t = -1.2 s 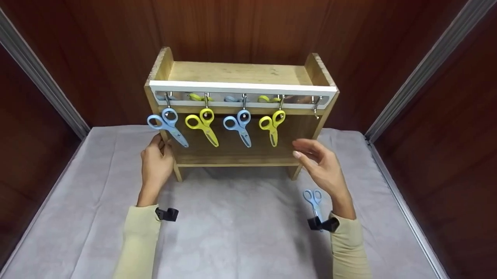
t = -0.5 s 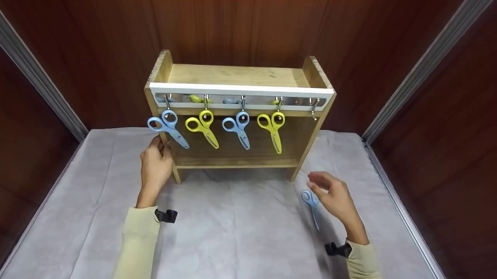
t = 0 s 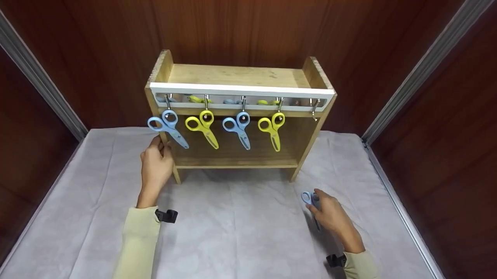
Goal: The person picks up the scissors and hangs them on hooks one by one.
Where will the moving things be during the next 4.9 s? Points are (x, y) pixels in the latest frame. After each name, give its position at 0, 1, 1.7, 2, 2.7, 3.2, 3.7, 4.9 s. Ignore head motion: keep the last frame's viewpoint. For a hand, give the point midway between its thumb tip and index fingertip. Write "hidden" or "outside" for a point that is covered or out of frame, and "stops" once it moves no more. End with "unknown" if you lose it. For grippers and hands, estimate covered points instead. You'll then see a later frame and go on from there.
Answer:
light blue scissors: (311, 205) (312, 202) (313, 200) (314, 198) (320, 189) (311, 174) (313, 160) (305, 135)
right hand: (316, 195) (319, 201) (320, 202) (321, 204) (325, 193) (310, 173) (310, 156) (304, 133)

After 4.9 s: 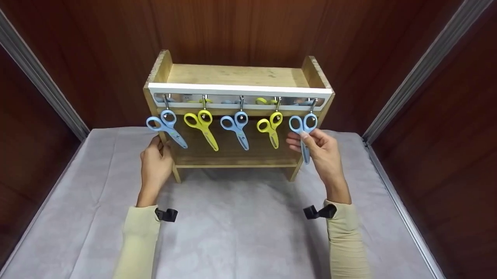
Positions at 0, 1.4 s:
right hand: (302, 132) (324, 137)

